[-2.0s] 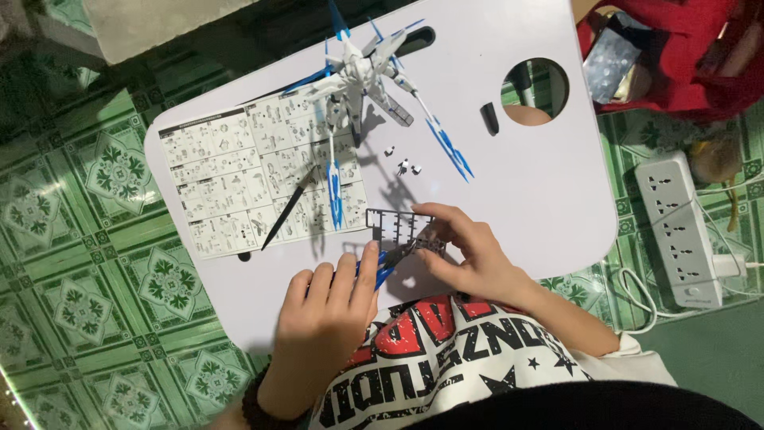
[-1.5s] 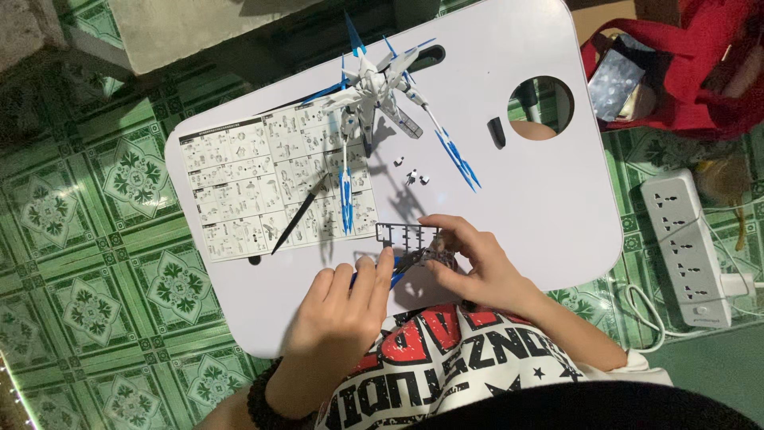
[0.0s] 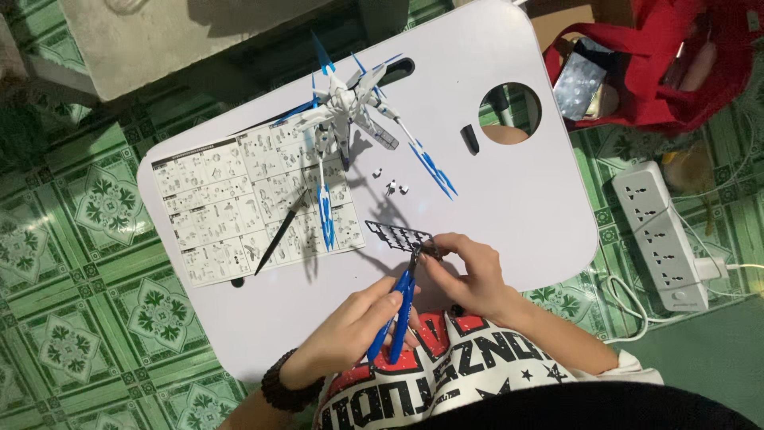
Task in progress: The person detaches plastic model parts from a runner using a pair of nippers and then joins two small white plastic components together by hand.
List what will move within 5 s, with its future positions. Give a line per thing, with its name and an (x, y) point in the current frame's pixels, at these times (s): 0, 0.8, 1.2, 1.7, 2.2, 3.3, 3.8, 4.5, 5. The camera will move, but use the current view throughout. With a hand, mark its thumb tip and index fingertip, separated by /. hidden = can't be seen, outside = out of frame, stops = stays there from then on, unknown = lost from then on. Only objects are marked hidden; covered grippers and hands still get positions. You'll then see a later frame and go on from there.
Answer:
blue-handled nippers: (401, 299) (408, 289) (399, 284) (385, 274) (387, 260) (378, 277) (381, 270) (389, 283) (388, 279)
dark grey plastic runner: (401, 238) (406, 231) (404, 229) (389, 229) (389, 223) (390, 233) (388, 231) (392, 217) (389, 218)
left hand: (399, 292)/(421, 284) (407, 282)/(421, 295) (400, 278)/(412, 283) (388, 281)/(401, 244) (389, 271)/(400, 250) (377, 291)/(360, 260) (378, 290)/(362, 261) (387, 282)/(401, 292) (389, 275)/(399, 297)
right hand: (427, 259)/(431, 246) (429, 253)/(431, 244) (421, 243)/(428, 231) (417, 242)/(421, 225) (416, 234)/(415, 224) (418, 241)/(418, 225) (418, 241)/(417, 227) (422, 236)/(423, 231) (415, 242)/(423, 236)

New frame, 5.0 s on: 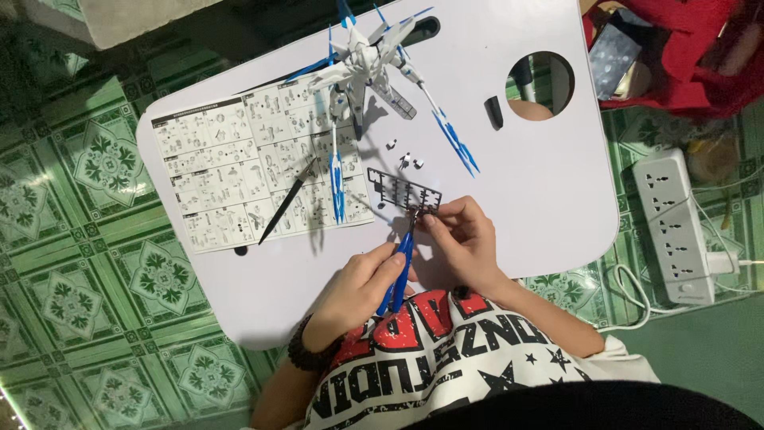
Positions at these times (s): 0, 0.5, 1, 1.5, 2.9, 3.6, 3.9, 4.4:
blue-handled nippers: (402, 257) (405, 255) (405, 244) (404, 240) (404, 244) (401, 239) (403, 238) (393, 254)
dark grey plastic runner: (403, 193) (405, 190) (417, 188) (425, 190) (429, 187) (413, 177) (409, 183) (403, 193)
left hand: (404, 253)/(412, 276) (403, 253)/(412, 266) (411, 258)/(402, 236) (414, 264)/(395, 225) (411, 261)/(399, 234) (409, 244)/(403, 240) (407, 241)/(410, 248) (402, 274)/(396, 248)
right hand: (429, 219)/(438, 214) (431, 218)/(439, 213) (430, 216)/(441, 210) (421, 213)/(435, 206) (428, 216)/(443, 207) (427, 214)/(438, 199) (428, 210)/(435, 195) (426, 210)/(424, 197)

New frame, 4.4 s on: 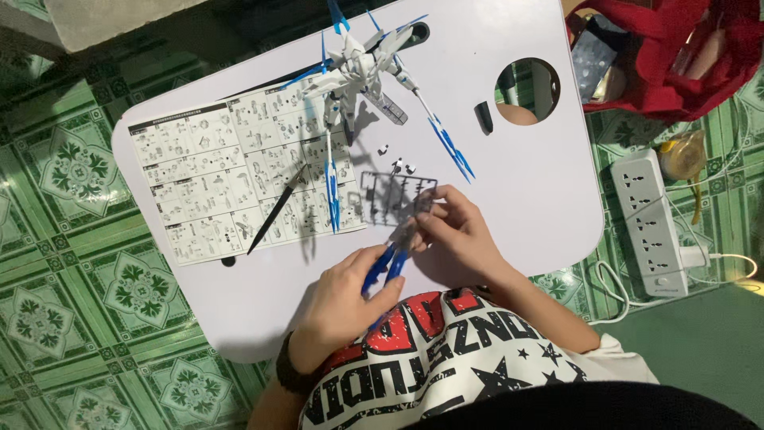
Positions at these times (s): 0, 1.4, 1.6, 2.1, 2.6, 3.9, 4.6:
blue-handled nippers: (389, 260) (390, 257) (391, 258) (394, 263) (393, 257) (400, 257) (408, 283)
dark grey plastic runner: (398, 198) (386, 224) (386, 225) (387, 228) (390, 230) (393, 229) (398, 225)
left hand: (400, 280)/(391, 254) (380, 266)/(375, 237) (380, 268)/(377, 238) (382, 259)/(378, 247) (387, 273)/(377, 234) (376, 246)/(376, 249) (410, 280)/(419, 285)
right hand: (420, 215)/(419, 202) (416, 239)/(399, 225) (416, 240)/(401, 223) (418, 242)/(400, 225) (426, 241)/(406, 226) (427, 243)/(407, 227) (433, 237)/(421, 219)

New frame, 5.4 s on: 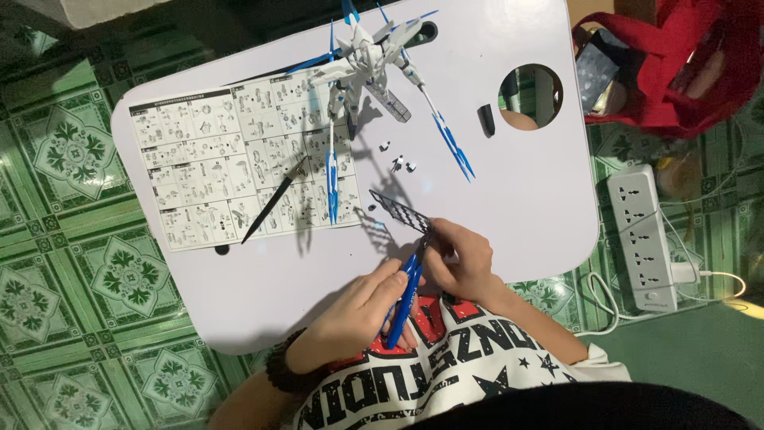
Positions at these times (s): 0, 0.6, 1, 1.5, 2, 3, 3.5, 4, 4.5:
blue-handled nippers: (408, 281) (391, 252) (400, 290) (405, 283) (407, 281) (396, 260) (363, 259) (290, 302) (252, 230)
dark grey plastic runner: (401, 214) (394, 209) (395, 205) (397, 203) (400, 203) (389, 206) (400, 192) (336, 271) (269, 209)
left hand: (405, 273)/(397, 301) (393, 268)/(383, 243) (404, 279)/(411, 295) (410, 267)/(422, 290) (415, 265)/(422, 285) (401, 244)/(417, 259) (369, 269)/(374, 259) (280, 328)/(315, 283) (257, 251)/(252, 230)
right hand: (437, 240)/(431, 225) (423, 220)/(423, 202) (421, 229)/(429, 219) (423, 236)/(433, 223) (423, 234)/(432, 221) (421, 224)/(418, 211) (422, 214)/(418, 210) (370, 284)/(358, 275) (395, 222)/(386, 197)

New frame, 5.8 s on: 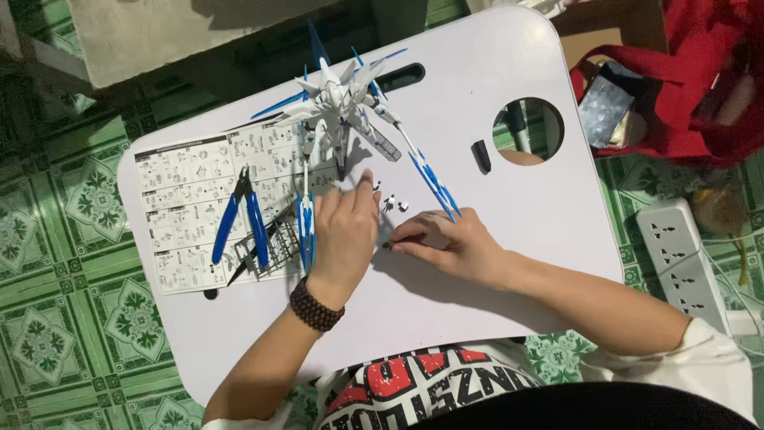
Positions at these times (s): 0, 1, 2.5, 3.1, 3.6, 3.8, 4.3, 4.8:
small white plastic part: (376, 186) (381, 259) (371, 245) (372, 255) (376, 258) (376, 259) (376, 267) (381, 262)
tiny dark grey plastic part: (387, 245) (379, 246) (379, 246) (381, 245) (383, 244) (384, 244) (390, 263) (391, 264)
left hand: (378, 195)/(372, 181) (367, 274)/(369, 261) (364, 250)/(361, 241) (366, 254)/(362, 248) (370, 259)/(368, 249) (367, 260)/(367, 250) (364, 264)/(364, 253) (363, 260)/(371, 251)
right hand: (398, 248)/(391, 237) (384, 278)/(386, 269) (413, 245)/(403, 236) (395, 251)/(382, 244) (391, 248)/(384, 241) (392, 251)/(386, 240) (396, 263)/(393, 244) (394, 268)/(393, 246)

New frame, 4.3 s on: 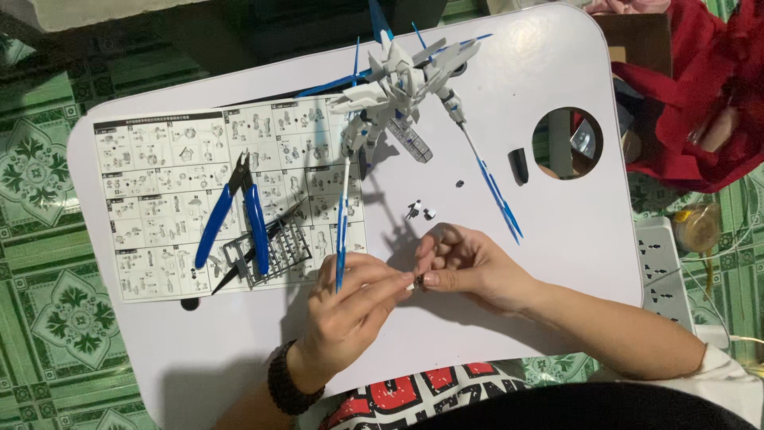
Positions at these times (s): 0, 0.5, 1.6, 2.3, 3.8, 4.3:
small white plastic part: (409, 287) (413, 278) (411, 268) (413, 268) hidden hidden
tiny dark grey plastic part: (419, 281) (417, 279) (417, 267) (418, 266) (432, 249) (432, 249)
tiny dark grey plastic part: (460, 183) (460, 183) (460, 183) (460, 183) (460, 183) (441, 205)
left hand: (402, 284)/(407, 274) (398, 279)/(410, 270) (405, 272)/(411, 254) (407, 274)/(411, 263) (406, 256)/(402, 244) (419, 256)/(418, 258)
right hand: (426, 281)/(422, 257) (421, 285)/(419, 259) (422, 270)/(423, 259) (422, 269)/(423, 259) (468, 192)/(468, 179) (455, 215)/(446, 205)

